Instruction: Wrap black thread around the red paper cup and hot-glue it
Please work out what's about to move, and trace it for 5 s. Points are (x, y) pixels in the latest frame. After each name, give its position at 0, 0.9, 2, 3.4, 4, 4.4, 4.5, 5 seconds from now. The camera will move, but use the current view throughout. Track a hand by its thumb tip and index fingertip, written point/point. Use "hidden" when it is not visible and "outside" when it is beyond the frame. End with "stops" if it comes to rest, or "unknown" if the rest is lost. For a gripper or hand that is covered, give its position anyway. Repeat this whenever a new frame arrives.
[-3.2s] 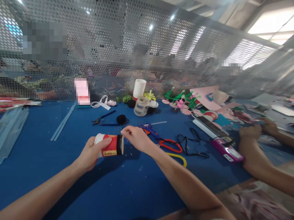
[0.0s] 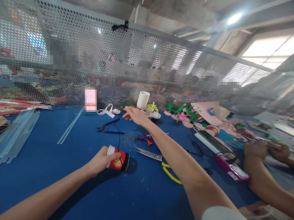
red paper cup: (118, 159) (115, 151) stops
blue hot glue gun: (144, 138) (151, 132) (138, 155) (137, 158) (139, 154) (138, 150) (138, 150) (137, 148)
left hand: (123, 153)/(116, 161) (119, 149)/(108, 155) (117, 146)/(109, 154) (117, 145)/(108, 153) (118, 147)/(108, 154) stops
right hand: (127, 107)/(123, 112) (148, 140)/(149, 140) (139, 161)/(140, 164) (141, 163)/(140, 166) (141, 159)/(142, 163) (140, 154)/(139, 156) (140, 155)/(139, 156) (139, 152)/(138, 154)

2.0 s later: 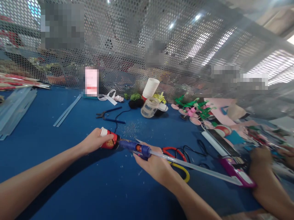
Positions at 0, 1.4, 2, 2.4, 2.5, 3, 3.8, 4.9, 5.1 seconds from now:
blue hot glue gun: (137, 149) (135, 152) (138, 147) (137, 143) (137, 143) (137, 140) (138, 144) (142, 144) (151, 130)
right hand: (137, 153)/(138, 156) (139, 155)/(138, 158) (139, 152)/(140, 155) (139, 147)/(137, 148) (139, 147)/(137, 148) (138, 144)/(137, 146) (138, 148)/(140, 153) (139, 149)/(141, 150) (148, 135)/(148, 135)

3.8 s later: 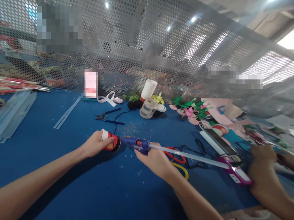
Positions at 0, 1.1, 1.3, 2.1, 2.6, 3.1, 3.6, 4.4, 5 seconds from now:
blue hot glue gun: (137, 144) (141, 143) (149, 130) (157, 134) stops
left hand: (116, 138)/(104, 144) (114, 137)/(104, 142) (115, 136)/(104, 142) (118, 145)/(112, 152) (118, 145)/(116, 151) (118, 140)/(113, 145) (117, 138)/(115, 143) (118, 143)/(110, 149) (117, 147)/(110, 154)
right hand: (138, 149)/(140, 153) (138, 150)/(141, 150) (147, 135)/(147, 136) (127, 134)/(128, 135) (119, 136)/(119, 139) (127, 128)/(123, 128) (130, 127)/(124, 127) (128, 127)/(122, 127) (125, 131)/(120, 129)

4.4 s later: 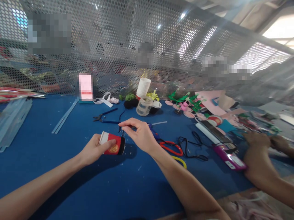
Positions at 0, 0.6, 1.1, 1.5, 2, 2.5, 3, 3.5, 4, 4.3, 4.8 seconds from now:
red paper cup: (113, 144) (112, 145) (113, 145) (113, 146) (108, 138) (106, 138) (111, 139) (112, 144) (110, 142) (109, 140) (108, 140)
blue hot glue gun: (152, 130) (152, 130) (152, 130) (152, 130) (152, 130) (152, 130) (152, 130) (152, 130) (145, 127) (144, 126) (139, 130)
left hand: (117, 142)/(109, 149) (116, 146)/(110, 154) (115, 151)/(110, 159) (115, 153)/(111, 161) (111, 132)/(110, 137) (110, 129)/(109, 134) (112, 130)/(116, 135) (119, 143)/(114, 150) (116, 139)/(107, 146) (115, 137)/(107, 144) (113, 137)/(104, 143)
right hand: (125, 126)/(119, 126) (122, 130)/(117, 129) (122, 132)/(116, 131) (121, 133)/(115, 132) (124, 125)/(121, 128) (115, 140)/(121, 140) (122, 143)/(126, 146) (124, 145)/(119, 133) (148, 129)/(147, 126) (149, 132)/(147, 126) (137, 137)/(136, 139)

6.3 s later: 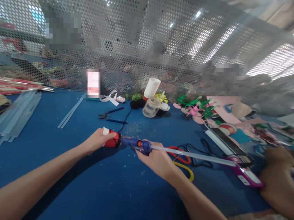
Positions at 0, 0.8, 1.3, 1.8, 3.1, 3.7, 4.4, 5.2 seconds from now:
left hand: (118, 134)/(113, 141) (118, 134)/(111, 142) (119, 137)/(108, 143) (119, 139)/(108, 144) (119, 138)/(107, 143) (119, 135)/(108, 142) (119, 135)/(108, 142) (119, 141)/(109, 145)

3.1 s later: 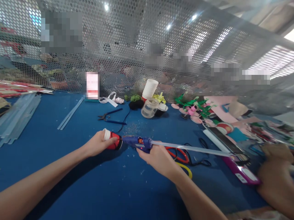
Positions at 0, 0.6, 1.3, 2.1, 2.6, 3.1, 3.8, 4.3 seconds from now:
red paper cup: (113, 140) (112, 140) (111, 139) (113, 141) (113, 140) (112, 138) (116, 141) (118, 145)
blue hot glue gun: (139, 142) (138, 145) (137, 146) (137, 140) (139, 143) (148, 131) (148, 128) (160, 132)
left hand: (118, 138)/(107, 143) (118, 136)/(107, 143) (118, 136)/(107, 142) (119, 141)/(109, 145) (118, 137)/(107, 143) (117, 135)/(106, 141) (120, 143)/(110, 149) (122, 146)/(113, 153)
right hand: (141, 148)/(140, 151) (140, 150)/(139, 151) (139, 151)/(139, 154) (138, 144)/(140, 150) (140, 148)/(142, 153) (145, 138)/(147, 138) (148, 126)/(149, 130) (122, 126)/(120, 132)

